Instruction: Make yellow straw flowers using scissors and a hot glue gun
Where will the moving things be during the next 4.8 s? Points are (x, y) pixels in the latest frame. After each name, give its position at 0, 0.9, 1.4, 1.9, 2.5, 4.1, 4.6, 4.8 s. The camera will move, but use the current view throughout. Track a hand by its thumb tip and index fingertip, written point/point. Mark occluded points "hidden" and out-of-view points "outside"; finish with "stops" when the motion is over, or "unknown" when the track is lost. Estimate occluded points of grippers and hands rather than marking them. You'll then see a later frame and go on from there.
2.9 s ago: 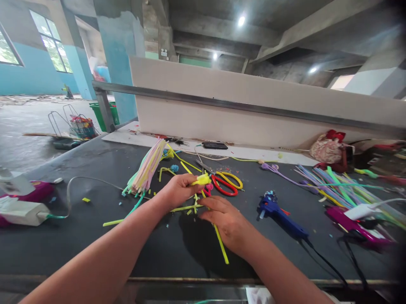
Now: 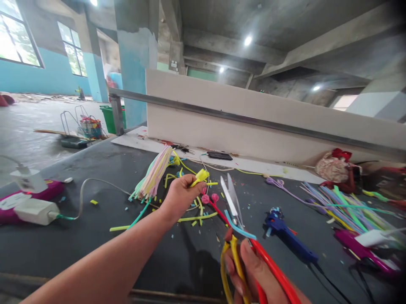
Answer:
red and yellow scissors: hidden hidden (225, 230) (225, 228) (229, 216) (220, 224) (223, 225) (225, 226)

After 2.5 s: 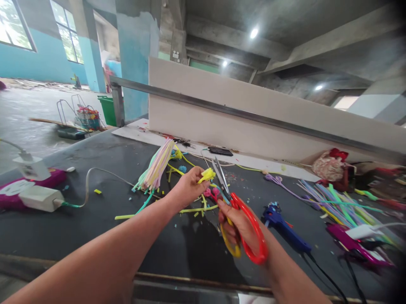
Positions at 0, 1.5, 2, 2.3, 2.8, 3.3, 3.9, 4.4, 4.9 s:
yellow pipe-cleaner flower bud: (208, 174) (203, 171) (204, 170) (203, 171) (204, 175) (209, 181) (198, 168) (201, 170) (197, 168)
red and yellow scissors: (233, 208) (224, 215) (227, 216) (229, 217) (227, 208) (233, 183) (226, 216) stops
left hand: (212, 183)/(206, 182) (204, 176)/(197, 183) (206, 179)/(202, 184) (206, 180)/(201, 185) (208, 184)/(207, 183) (212, 192)/(208, 192) (202, 176)/(200, 179) (203, 179)/(199, 183) (205, 180)/(203, 185)
right hand: (219, 197)/(219, 207) (210, 203)/(212, 208) unknown

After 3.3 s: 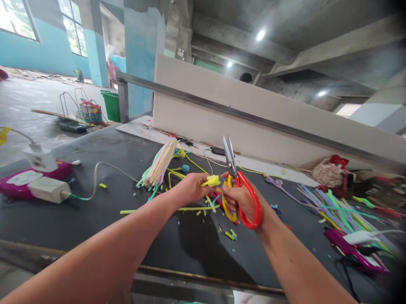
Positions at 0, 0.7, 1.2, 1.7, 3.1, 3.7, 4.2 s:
yellow pipe-cleaner flower bud: (213, 181) (203, 167) (206, 169) (203, 168) (199, 163) (199, 164) (200, 171)
red and yellow scissors: (238, 184) (231, 215) (228, 213) (229, 213) (228, 210) (224, 209) (230, 194)
left hand: (217, 192)/(212, 192) (207, 175)/(205, 178) (208, 179)/(204, 182) (210, 180)/(208, 184) (208, 173)/(205, 175) (206, 174)/(202, 178) (209, 181)/(209, 178)
right hand: (221, 186)/(223, 177) (216, 203)/(216, 211) (213, 202)/(217, 214) (214, 202)/(215, 210) (218, 214)/(215, 203) (220, 214)/(216, 206) (216, 193)/(218, 188)

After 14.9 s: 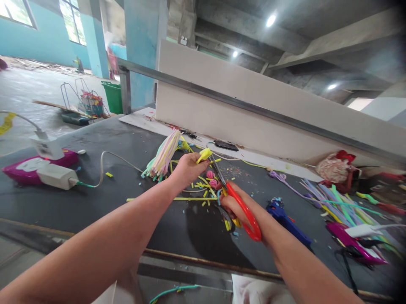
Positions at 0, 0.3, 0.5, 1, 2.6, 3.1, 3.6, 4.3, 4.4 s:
yellow pipe-cleaner flower bud: (205, 155) (205, 155) (204, 155) (206, 155) (204, 152) (205, 153) (204, 154) (217, 171) (216, 169)
red and yellow scissors: hidden hidden hidden (233, 194) (233, 194) (232, 195) (234, 186) (237, 174) (241, 174)
left hand: (209, 163)/(205, 167) (209, 163)/(205, 168) (208, 164)/(205, 167) (210, 165)/(207, 169) (207, 161)/(204, 166) (206, 162)/(203, 167) (207, 162)/(205, 167) (220, 182)/(216, 181) (218, 179)/(212, 179)

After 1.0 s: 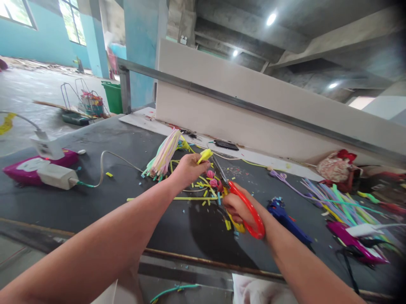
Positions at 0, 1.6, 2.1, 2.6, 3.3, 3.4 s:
yellow pipe-cleaner flower bud: (206, 155) (205, 152) (205, 153) (205, 153) (217, 171) (216, 169)
red and yellow scissors: (233, 193) (233, 194) (232, 194) (234, 185) (237, 173) (241, 174)
left hand: (210, 164)/(207, 168) (207, 161)/(204, 166) (206, 161)/(203, 166) (207, 162)/(205, 166) (220, 182)/(216, 181) (218, 179)/(212, 179)

